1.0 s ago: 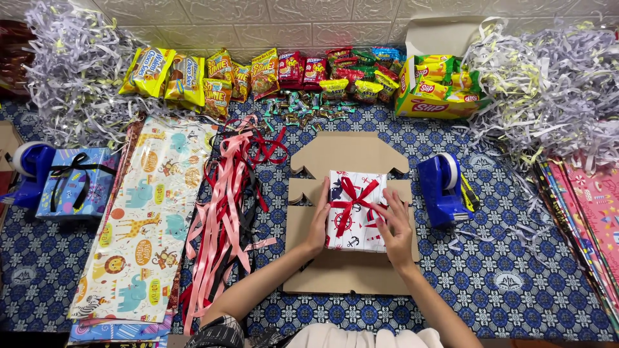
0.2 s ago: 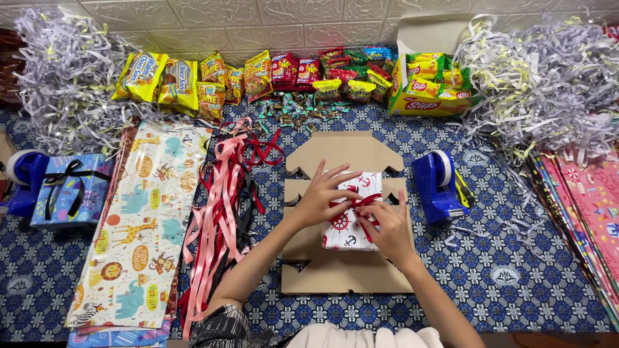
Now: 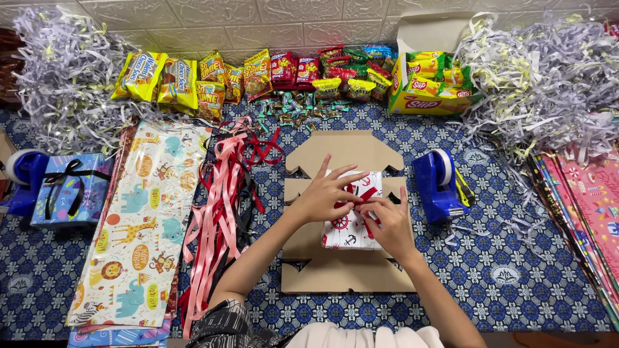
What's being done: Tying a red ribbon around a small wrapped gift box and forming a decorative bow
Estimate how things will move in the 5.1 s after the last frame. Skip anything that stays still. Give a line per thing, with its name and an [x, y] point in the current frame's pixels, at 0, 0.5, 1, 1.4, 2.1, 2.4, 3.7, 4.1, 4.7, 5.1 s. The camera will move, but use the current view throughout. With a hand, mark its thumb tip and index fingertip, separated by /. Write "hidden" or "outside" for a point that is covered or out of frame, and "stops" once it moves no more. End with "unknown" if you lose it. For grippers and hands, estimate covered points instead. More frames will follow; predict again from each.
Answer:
left hand: [351, 204]/[360, 201] [348, 203]/[361, 203] [352, 203]/[350, 196] [354, 200]/[350, 195] [354, 208]/[359, 188] [341, 204]/[346, 195] [346, 213]/[348, 179] [347, 213]/[338, 172] [313, 195]/[309, 174] [324, 200]/[321, 180]
right hand: [362, 213]/[363, 214] [361, 216]/[361, 217] [360, 210]/[365, 210] [356, 211]/[359, 211] [358, 211]/[361, 209] [367, 203]/[368, 193] [348, 222]/[352, 185] [350, 221]/[358, 182] [399, 197]/[400, 172] [388, 209]/[386, 192]

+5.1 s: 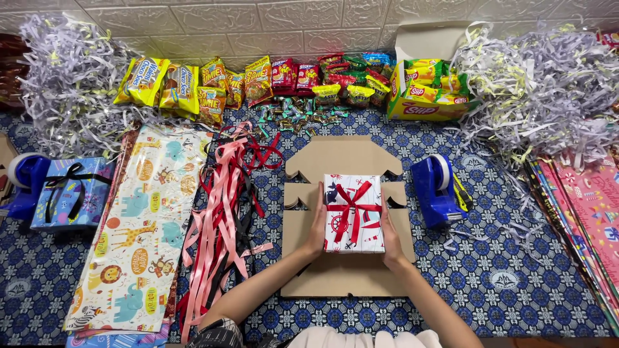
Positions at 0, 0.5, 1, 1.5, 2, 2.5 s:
white nautical gift box with red ribbon bow: [353, 213] [359, 207] [471, 170] [561, 203] [536, 194] [531, 174]
left hand: [325, 203]/[322, 183] [327, 197]/[321, 177] [436, 159]/[418, 132] [536, 186]/[514, 166] [514, 186]/[489, 171] [534, 196]/[506, 169]
right hand: [388, 212]/[385, 195] [394, 201]/[386, 185] [523, 171]/[504, 149] [594, 212]/[584, 189] [564, 199]/[550, 185] [557, 175]/[551, 158]

